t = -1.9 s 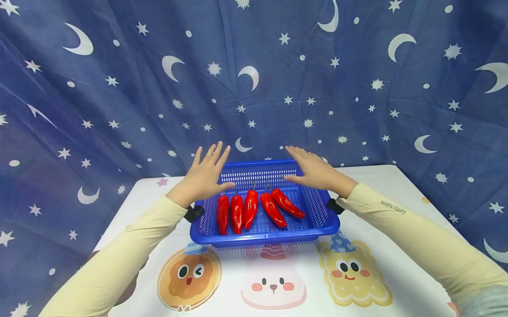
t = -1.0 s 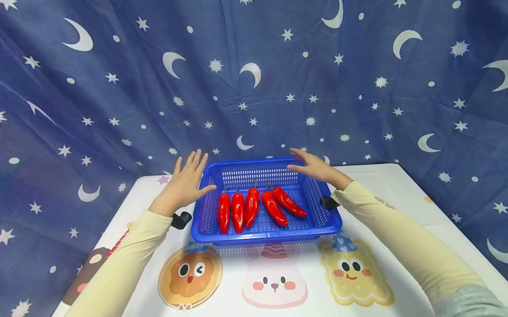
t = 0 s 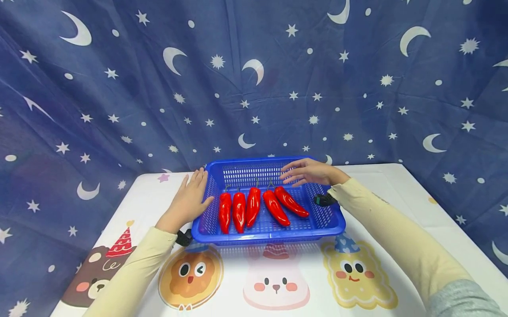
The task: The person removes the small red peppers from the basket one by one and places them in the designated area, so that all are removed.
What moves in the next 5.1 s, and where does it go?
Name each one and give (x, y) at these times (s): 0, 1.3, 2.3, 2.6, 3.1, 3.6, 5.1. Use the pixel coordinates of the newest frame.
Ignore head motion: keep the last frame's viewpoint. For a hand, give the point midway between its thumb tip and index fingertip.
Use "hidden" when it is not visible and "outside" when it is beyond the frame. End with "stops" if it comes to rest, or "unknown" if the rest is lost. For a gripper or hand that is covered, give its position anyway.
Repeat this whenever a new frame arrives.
red pepper: (291, 203) (291, 203) (289, 204) (287, 205) (280, 208) (274, 213) (289, 226)
right hand: (284, 172) (285, 183) (290, 197) (287, 199) (280, 198) (271, 203) (290, 221)

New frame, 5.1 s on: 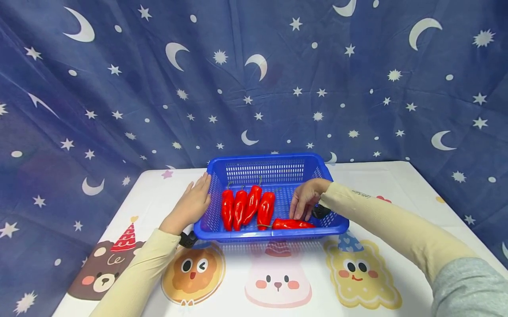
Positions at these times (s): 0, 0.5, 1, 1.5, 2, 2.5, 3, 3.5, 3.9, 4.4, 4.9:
red pepper: (291, 225) (289, 225) (276, 225) (267, 225) (266, 220) (268, 200) (275, 184) (287, 174) (302, 167) (314, 164) (329, 162)
right hand: (293, 219) (290, 224) (277, 226) (267, 226) (262, 217) (266, 196) (276, 179) (287, 169) (303, 162) (316, 159) (331, 156)

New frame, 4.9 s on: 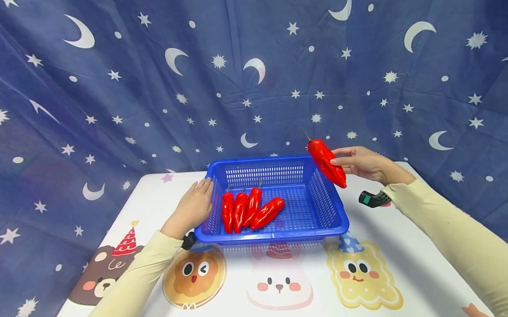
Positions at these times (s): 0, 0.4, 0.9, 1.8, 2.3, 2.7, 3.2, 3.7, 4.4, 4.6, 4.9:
red pepper: (327, 163) (343, 161) (355, 169) (357, 187) (355, 190) (352, 190) stops
right hand: (329, 157) (345, 157) (355, 167) (361, 187) (360, 189) (357, 189) (357, 192) (359, 191) (368, 187) (368, 182) (367, 177)

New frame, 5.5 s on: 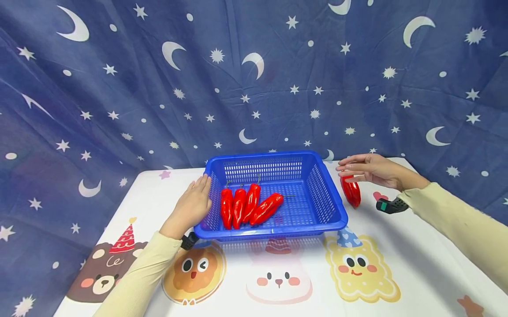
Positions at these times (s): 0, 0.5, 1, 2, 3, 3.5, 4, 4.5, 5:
right hand: (340, 167) (312, 168) (287, 183) (278, 200) (276, 209) (272, 204) (270, 203) stops

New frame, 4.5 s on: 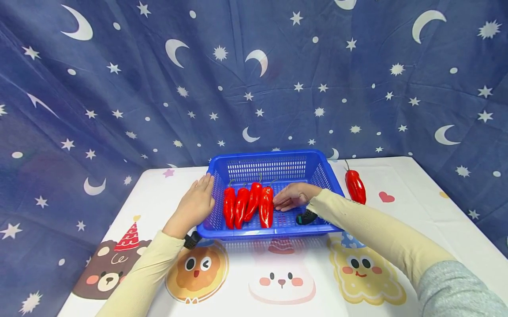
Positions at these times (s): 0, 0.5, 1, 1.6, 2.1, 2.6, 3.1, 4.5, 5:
red pepper: (266, 207) (265, 208) (264, 208) (263, 208) (263, 207) (264, 207) (264, 203) (277, 174) (291, 172)
right hand: (273, 202) (271, 203) (269, 205) (266, 208) (266, 209) (266, 207) (264, 203) (277, 171) (290, 168)

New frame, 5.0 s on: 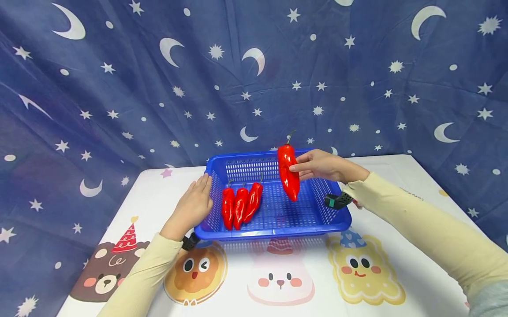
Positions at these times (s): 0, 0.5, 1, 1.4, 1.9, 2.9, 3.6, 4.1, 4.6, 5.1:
red pepper: (289, 173) (308, 164) (323, 161) (339, 157) (360, 155) (381, 169) (382, 175) (379, 179) stops
right hand: (288, 168) (308, 160) (324, 156) (341, 152) (360, 151) (381, 164) (379, 172) (381, 177) (378, 179) (376, 181)

